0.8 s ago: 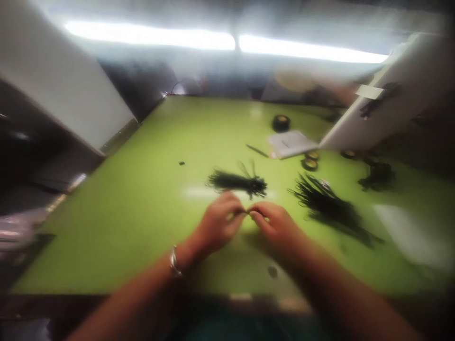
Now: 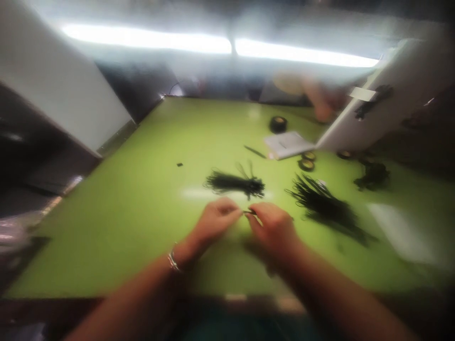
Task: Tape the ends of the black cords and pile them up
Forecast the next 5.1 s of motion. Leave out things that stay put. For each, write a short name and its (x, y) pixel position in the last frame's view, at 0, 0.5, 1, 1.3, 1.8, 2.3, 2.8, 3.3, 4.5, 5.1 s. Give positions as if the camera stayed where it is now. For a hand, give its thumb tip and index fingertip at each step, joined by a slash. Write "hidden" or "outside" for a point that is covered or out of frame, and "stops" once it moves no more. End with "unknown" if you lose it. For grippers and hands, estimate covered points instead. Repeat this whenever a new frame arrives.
black tape roll: (225, 211) (236, 225) (238, 255) (240, 279) (227, 221) (223, 217) (220, 213) (216, 208) (204, 201) (223, 208)
black cord: (248, 212) (250, 229) (304, 252) (345, 270) (308, 192) hidden hidden hidden hidden hidden
black cord: hidden hidden hidden hidden hidden (250, 179) (256, 175) (270, 185) (248, 167) (223, 202)
left hand: (243, 211)/(242, 217) (251, 233)/(249, 233) unknown
right hand: (250, 214)/(248, 212) (254, 232)/(271, 244) outside (357, 303)/(326, 288) (304, 194)/(299, 189) (258, 172)/(256, 176) (262, 171)/(261, 176) (281, 189)/(280, 200) (267, 174)/(265, 178) (249, 205)/(248, 209)

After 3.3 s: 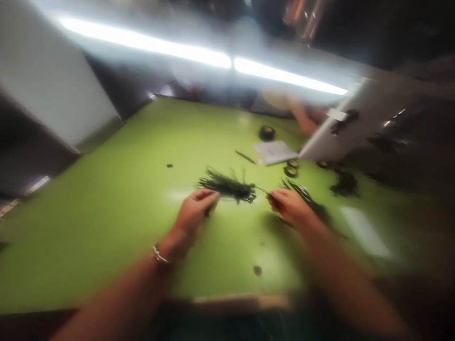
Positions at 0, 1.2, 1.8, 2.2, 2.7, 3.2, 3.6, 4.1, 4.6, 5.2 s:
black tape roll: (208, 209) (196, 202) (214, 209) (224, 213) (223, 216) (226, 219) (224, 225) (224, 225) (223, 223) (222, 228)
black cord: (259, 189) (240, 171) (215, 203) (217, 206) (233, 209) (231, 205) (223, 205) (222, 206) (217, 204) (218, 206)
left hand: (220, 194)/(217, 196) (208, 185)/(205, 187) (235, 210)/(233, 210) (235, 217)/(236, 203) (234, 216)/(238, 215) (236, 210)/(232, 215) (235, 211)/(234, 212) (233, 209)/(234, 213) (232, 206)/(232, 210) (233, 208)/(228, 220)
right hand: (269, 192)/(268, 202) (257, 178)/(255, 182) (240, 207)/(239, 210) (236, 215)/(233, 221) (240, 209)/(240, 219) (250, 207)/(240, 206) (240, 212)/(236, 212) (241, 213)/(235, 213) (239, 210)/(236, 207) (240, 219)/(230, 213)

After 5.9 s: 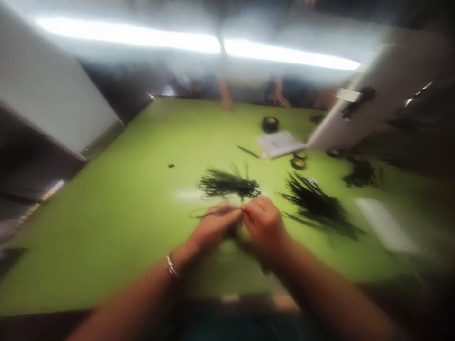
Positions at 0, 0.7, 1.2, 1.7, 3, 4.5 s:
black cord: (224, 211) (222, 210) (224, 210) (224, 212) (223, 211) (244, 218)
left hand: (241, 212)/(240, 217) (236, 209)/(233, 220) (238, 209)/(234, 219) (241, 212)/(237, 219) (240, 211)/(239, 223) (244, 223)/(248, 222)
right hand: (247, 210)/(242, 214) (245, 212)/(238, 207) (247, 211)/(243, 218) (243, 217)/(235, 210) (252, 220)/(237, 213) (248, 220)/(250, 231)

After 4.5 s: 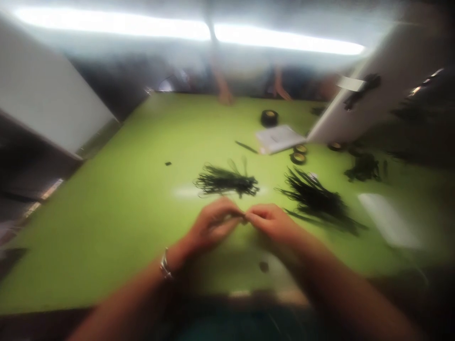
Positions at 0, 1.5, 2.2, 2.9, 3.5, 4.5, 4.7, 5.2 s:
black tape roll: (226, 220) (219, 213) (220, 212) (221, 212) (224, 220) (226, 221) (224, 214) (224, 218)
left hand: (241, 221)/(244, 220) (236, 215)/(234, 219) (237, 212)/(233, 220) (233, 220)/(237, 218) (237, 218)/(235, 223) (240, 223)/(242, 220) (235, 224)/(241, 217) (239, 218)/(237, 221)
right hand: (245, 217)/(247, 229) (243, 218)/(243, 217) (251, 213)/(243, 209) (249, 215)/(247, 215) (244, 223)/(243, 227) (245, 219)/(248, 231) (249, 215)/(247, 221) (244, 220)/(238, 217)

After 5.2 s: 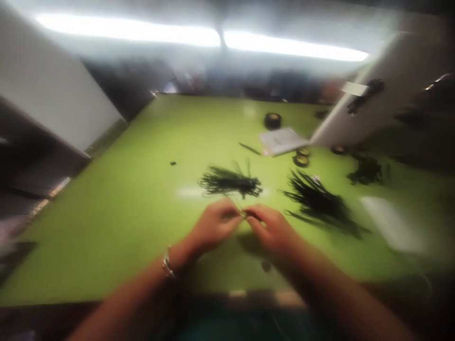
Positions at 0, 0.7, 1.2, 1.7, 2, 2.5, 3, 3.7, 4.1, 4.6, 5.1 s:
black tape roll: (228, 217) (225, 213) (231, 215) (225, 212) (227, 218) (250, 286) (235, 246) (219, 204) (226, 210) (224, 214) (222, 219)
black cord: (247, 215) (247, 217) (249, 216) (247, 215) (245, 217) (271, 293) hidden hidden hidden hidden hidden
left hand: (243, 218)/(241, 221) (244, 215)/(240, 221) (243, 222)/(245, 214) (244, 216)/(243, 219) (244, 217)/(242, 222) (269, 312)/(271, 319) outside (236, 206)/(233, 202) (239, 212)/(239, 204) (241, 214)/(241, 219) (233, 204)/(230, 207)
right hand: (248, 220)/(242, 217) (254, 219)/(249, 220) (251, 217)/(247, 224) (254, 216)/(251, 218) (248, 221)/(246, 226) (272, 308)/(284, 326) outside (249, 207)/(244, 204) (236, 207)/(240, 216) (238, 202)/(243, 212) (254, 215)/(253, 217)

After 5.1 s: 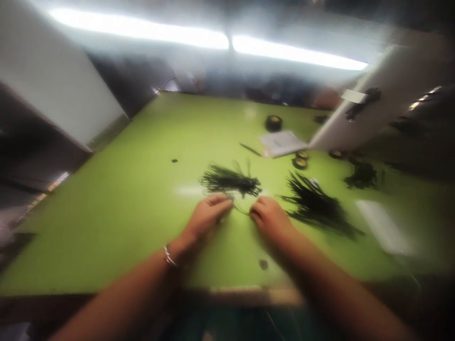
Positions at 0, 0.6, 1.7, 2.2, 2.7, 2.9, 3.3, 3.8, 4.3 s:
black tape roll: (223, 216) (227, 221) (228, 222) (228, 223) (230, 224) (229, 228) (228, 223) (231, 229) (228, 222)
black cord: (235, 207) (222, 202) (224, 202) (222, 202) (223, 203) (224, 203) (221, 203) (221, 211) (218, 207)
left hand: (234, 202)/(231, 205) (238, 208)/(236, 207) (240, 210)/(239, 207) (240, 204)/(239, 214) (236, 202)/(236, 218) (238, 206)/(234, 219) (239, 206)/(236, 213) (243, 214)/(241, 215) (238, 203)/(236, 213)
right hand: (253, 214)/(252, 216) (248, 209)/(244, 212) (246, 208)/(243, 213) (244, 212)/(240, 209) (247, 214)/(239, 215) (246, 217)/(235, 217) (249, 207)/(244, 205) (247, 212)/(241, 217) (269, 191)/(259, 192)

